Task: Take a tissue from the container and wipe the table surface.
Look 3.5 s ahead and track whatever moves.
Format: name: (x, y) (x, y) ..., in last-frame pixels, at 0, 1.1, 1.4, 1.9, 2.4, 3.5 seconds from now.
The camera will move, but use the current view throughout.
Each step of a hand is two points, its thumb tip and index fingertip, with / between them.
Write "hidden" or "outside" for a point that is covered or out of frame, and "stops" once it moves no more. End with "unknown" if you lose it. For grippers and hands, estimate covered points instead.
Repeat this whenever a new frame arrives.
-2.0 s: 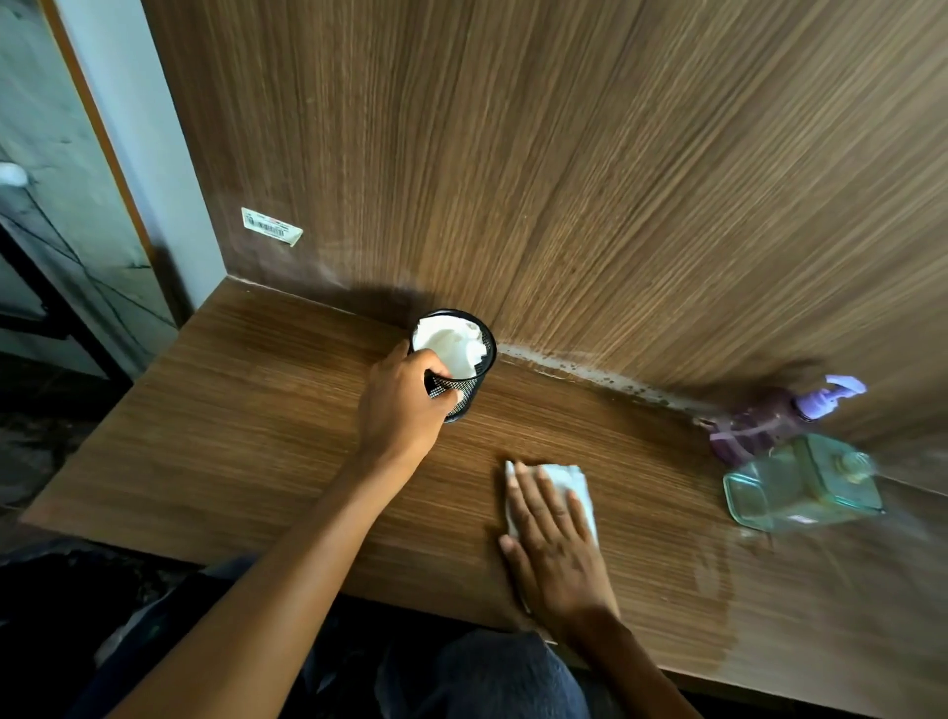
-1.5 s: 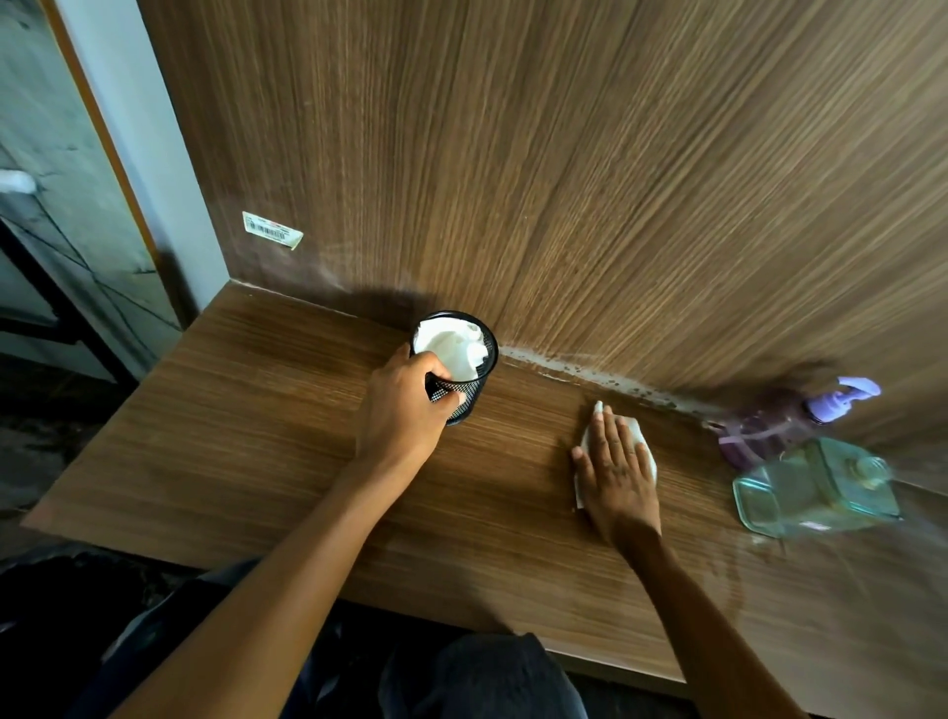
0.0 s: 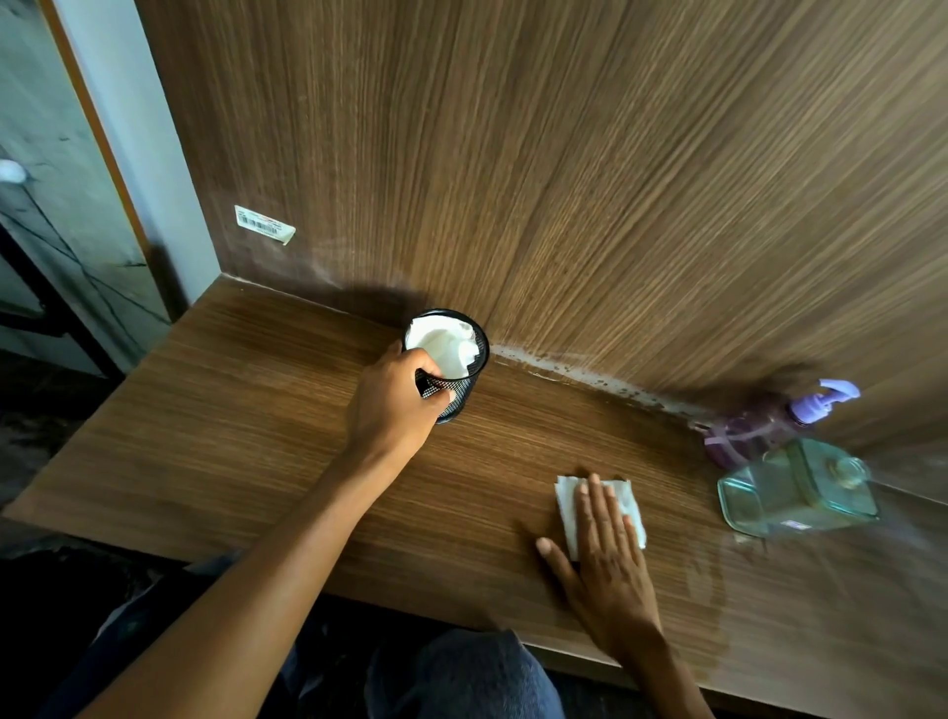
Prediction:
black mesh tissue holder: (444, 362) (445, 361) (447, 362) (450, 362) (439, 353) (495, 375)
white tissue: (597, 511) (625, 439) (667, 440) (569, 391) (591, 460) (687, 519)
left hand: (450, 390)/(440, 378) (451, 389)/(443, 380) (454, 389)/(445, 380) (454, 392)/(444, 379) (446, 378)/(435, 364) (498, 407)/(487, 391)
right hand: (547, 541)/(586, 479) (588, 430)/(611, 415) (636, 438)/(648, 428) (534, 394)/(575, 383) (536, 459)/(595, 444) (620, 515)/(688, 498)

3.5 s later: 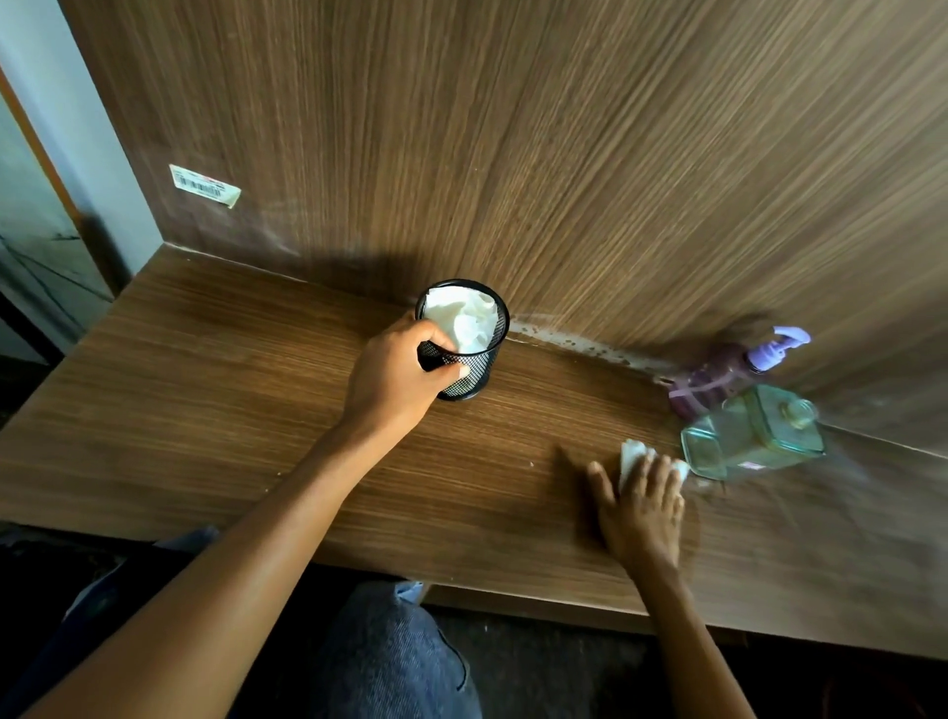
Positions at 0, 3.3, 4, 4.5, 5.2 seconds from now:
black mesh tissue holder: (461, 336) (502, 333) (435, 323) (393, 310) (400, 302)
white tissue: (652, 467) hidden (396, 479) (331, 453) (462, 493)
left hand: (465, 368)/(453, 352) (497, 369)/(485, 343) (443, 350)/(431, 335) (399, 338)/(388, 320) (398, 333)/(392, 306)

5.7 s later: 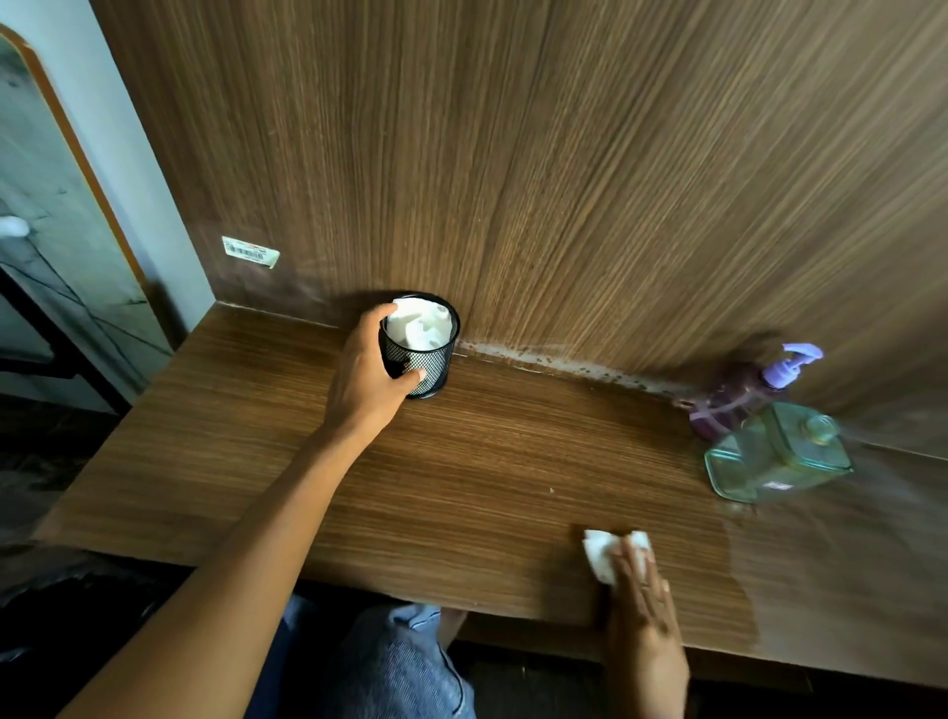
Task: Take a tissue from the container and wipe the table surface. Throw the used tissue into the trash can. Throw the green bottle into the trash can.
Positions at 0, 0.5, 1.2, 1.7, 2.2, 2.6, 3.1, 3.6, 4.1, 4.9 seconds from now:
white tissue: (613, 554) (517, 507) (516, 560) (401, 587) (389, 582) (400, 583) (377, 610) outside outside hidden
left hand: (422, 374)/(397, 310) (418, 376)/(389, 314) (409, 558)/(448, 555) (361, 604)/(364, 580) (343, 560)/(339, 556) (390, 608)/(395, 577) (367, 583)/(371, 582) outside outside (400, 472)/(424, 481)
right hand: (626, 593)/(613, 543) (521, 555)/(518, 505) (533, 578)/(513, 553) (451, 561)/(397, 545) (443, 588)/(435, 595) (410, 595)/(401, 586) (374, 634)/(350, 618) outside outside (574, 471)/(557, 467)

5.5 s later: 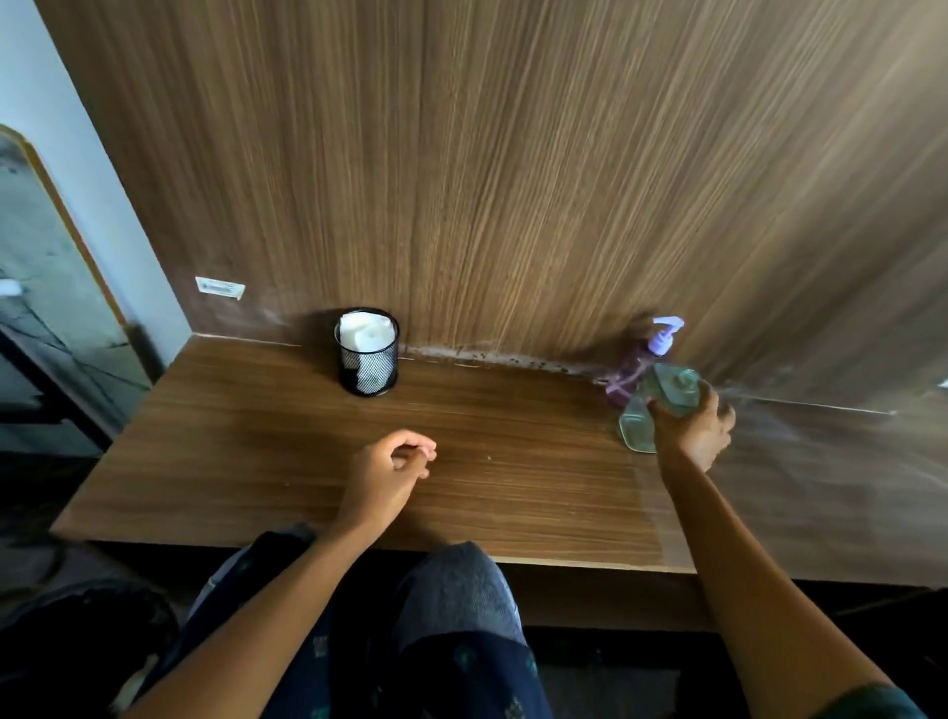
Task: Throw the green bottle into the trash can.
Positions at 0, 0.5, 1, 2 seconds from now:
clear green square bottle: (658, 406) (580, 399) (353, 411) (136, 676)
left hand: (419, 452)/(435, 453) (440, 460)/(447, 428) (310, 470)/(326, 351) (100, 698)/(64, 657)
right hand: (647, 402)/(695, 387) (570, 414)/(603, 378) (290, 468)/(314, 391) (82, 541)/(87, 530)

